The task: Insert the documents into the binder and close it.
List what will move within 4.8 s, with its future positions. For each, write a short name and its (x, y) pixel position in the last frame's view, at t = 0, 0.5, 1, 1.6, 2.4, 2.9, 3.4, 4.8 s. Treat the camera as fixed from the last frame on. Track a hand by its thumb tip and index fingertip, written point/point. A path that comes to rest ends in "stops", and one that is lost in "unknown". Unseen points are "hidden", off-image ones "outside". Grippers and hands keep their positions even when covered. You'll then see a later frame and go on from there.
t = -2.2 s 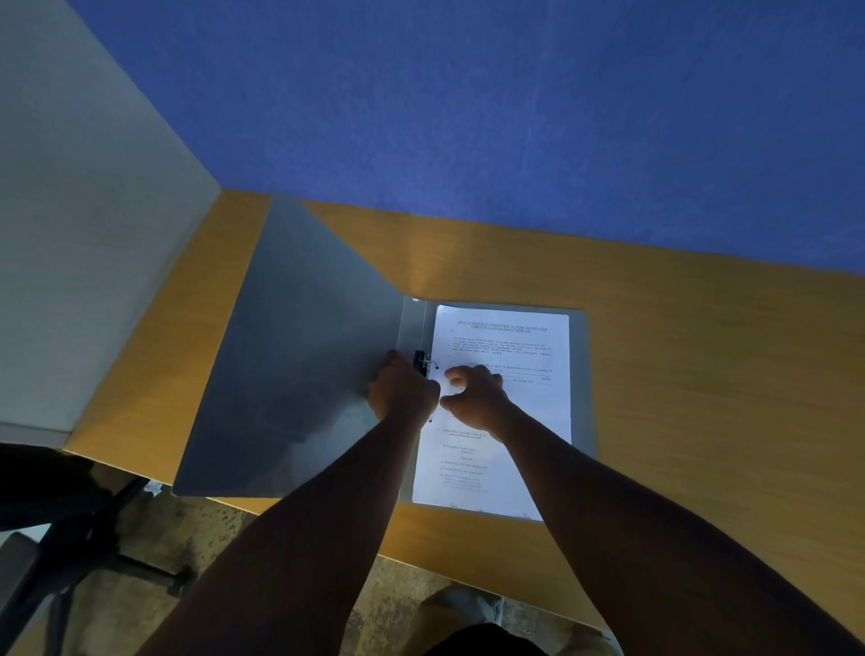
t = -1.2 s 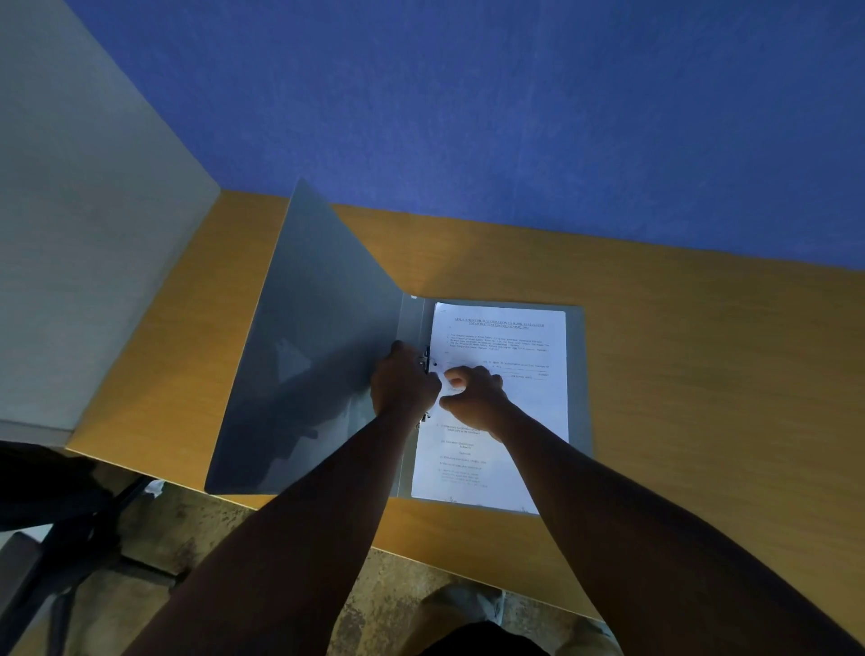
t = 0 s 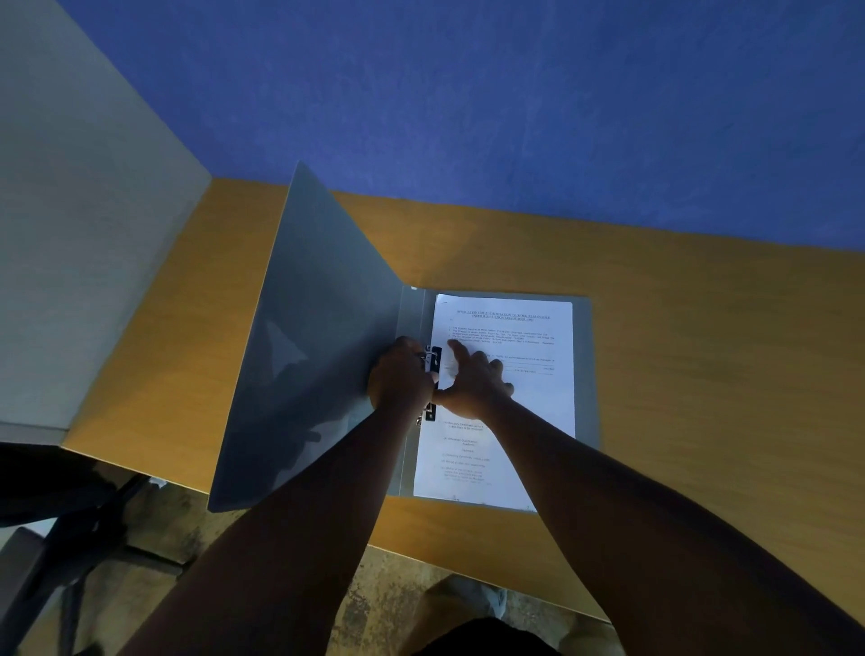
black paper clamp bar: (434, 381) (431, 380) (430, 379) (431, 382) (432, 389) (434, 391) (454, 401) (454, 401)
left hand: (435, 375)/(421, 350) (436, 364)/(426, 351) (438, 342)/(424, 354) (442, 346)/(420, 349) (441, 346)/(416, 346) (437, 347)/(417, 351) (441, 336)/(440, 333) (515, 376)/(492, 348)
right hand: (423, 388)/(453, 339) (422, 390)/(441, 342) (422, 392)/(437, 348) (424, 392)/(438, 349) (422, 399)/(440, 350) (442, 379)/(465, 338) (517, 372)/(535, 355) (565, 385)/(584, 375)

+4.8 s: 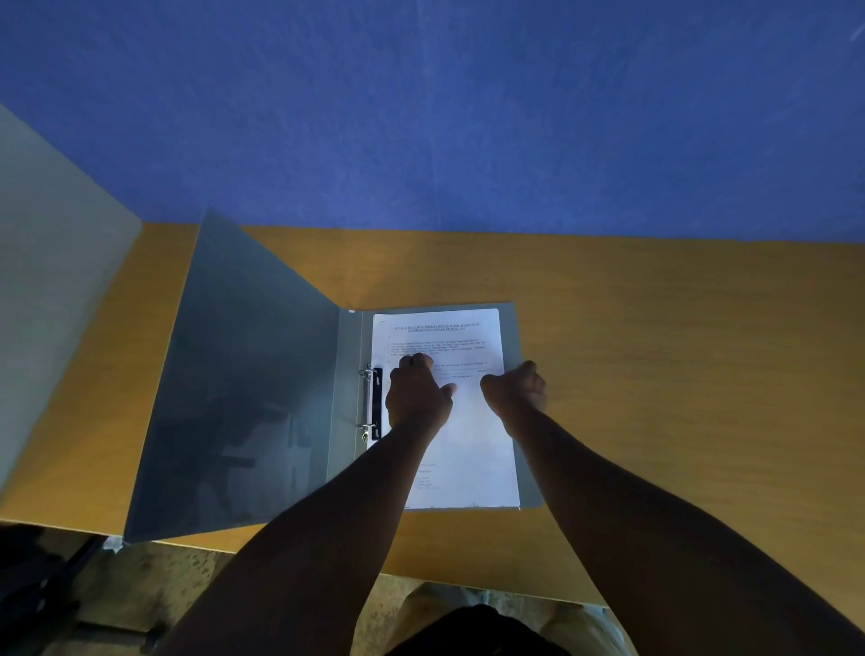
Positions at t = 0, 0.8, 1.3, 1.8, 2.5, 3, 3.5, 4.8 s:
left hand: (451, 382)/(428, 358) (448, 380)/(430, 363) (455, 370)/(431, 362) (470, 356)/(440, 354) (434, 358)/(435, 373) (432, 358)/(421, 377) (411, 356)/(414, 372) (426, 373)/(418, 371)
right hand: (495, 384)/(514, 373) (486, 392)/(516, 381) (477, 356)/(486, 370) (472, 352)/(445, 375) (479, 348)/(459, 372) (470, 368)/(474, 379) (485, 362)/(481, 381) (477, 368)/(468, 394)

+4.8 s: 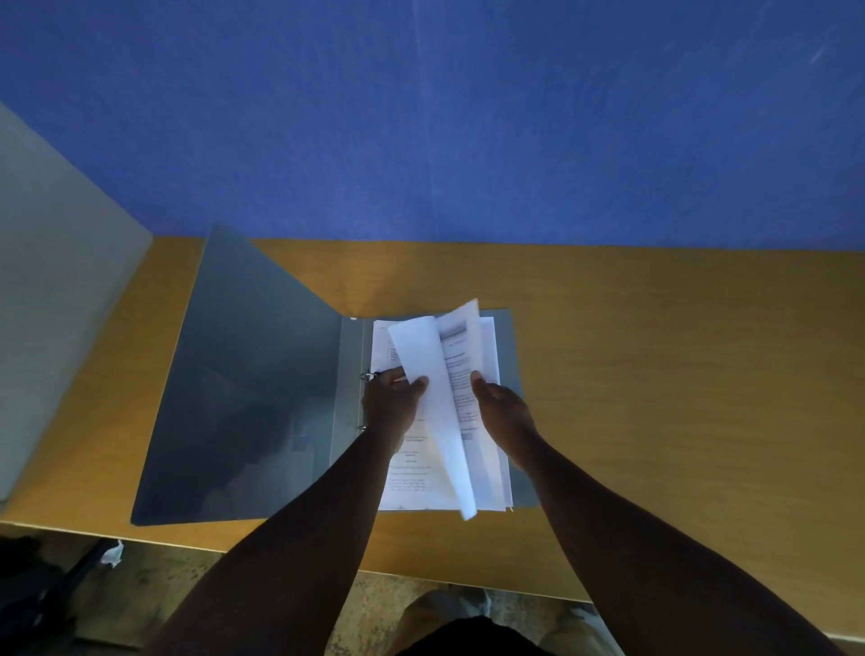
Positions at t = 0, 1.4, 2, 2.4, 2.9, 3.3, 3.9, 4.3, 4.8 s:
stack of printed documents: (441, 413) (439, 411) (418, 408) (426, 407) (434, 409) (434, 411) (435, 412) (434, 413) (422, 410)
left hand: (425, 376)/(417, 375) (448, 363)/(432, 370) (338, 359)/(330, 345) (365, 354)/(352, 337) (410, 338)/(409, 346) (418, 358)/(407, 366) (422, 363)/(412, 368) (416, 364)/(407, 368) (375, 348)/(361, 344)
right hand: (473, 370)/(466, 396) (462, 383)/(453, 390) (490, 381)/(513, 371) (492, 374)/(505, 373) (476, 351)/(459, 372) (458, 371)/(449, 380) (483, 418)/(502, 395) (473, 420)/(496, 393) (476, 413)/(505, 388)

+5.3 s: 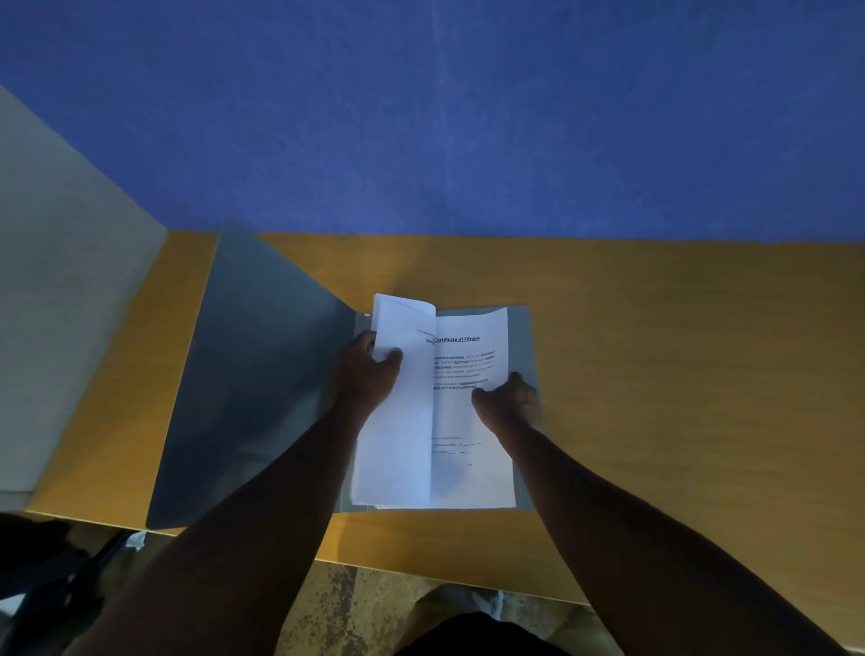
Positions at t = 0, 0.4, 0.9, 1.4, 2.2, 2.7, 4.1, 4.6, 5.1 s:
gray ring binder: (333, 396) (333, 396) (333, 396) (333, 396) (333, 396) (333, 396) (481, 425) (481, 414) (471, 409)
left hand: (396, 350)/(387, 348) (417, 350)/(412, 348) (408, 350)/(401, 343) (423, 334)/(401, 317) (354, 269)/(347, 242) (311, 234)/(248, 174) (515, 287)/(428, 268) (479, 357)/(430, 340) (463, 380)/(393, 349)
right hand: (486, 391)/(502, 386) (468, 335)/(451, 373) (439, 354)/(436, 374) (466, 351)/(464, 370) (514, 396)/(520, 380) (506, 397)/(515, 378) (542, 387)/(540, 397) (556, 397)/(550, 398) (549, 418)/(541, 400)

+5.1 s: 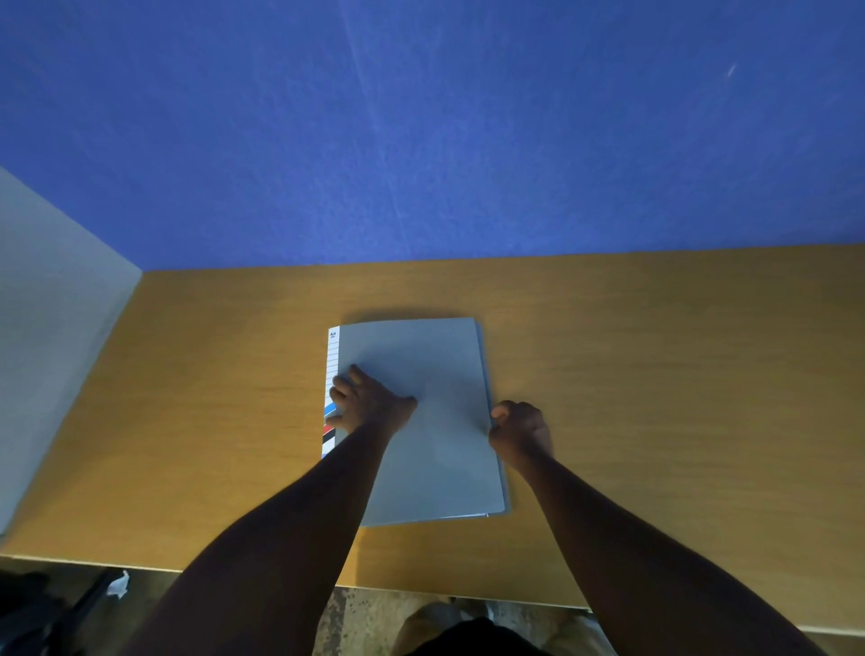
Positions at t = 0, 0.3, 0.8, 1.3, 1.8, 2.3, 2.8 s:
left hand: (418, 395)/(352, 370) (417, 398)/(336, 371) (415, 395)/(333, 371) (414, 390)/(339, 366) (416, 391)/(343, 361) (415, 391)/(343, 359) (433, 377)/(371, 328)
right hand: (501, 426)/(495, 410) (500, 425)/(495, 413) (505, 426)/(501, 416) (505, 431)/(499, 422) (505, 430)/(500, 420) (502, 433)/(504, 418) (506, 402)/(513, 379)

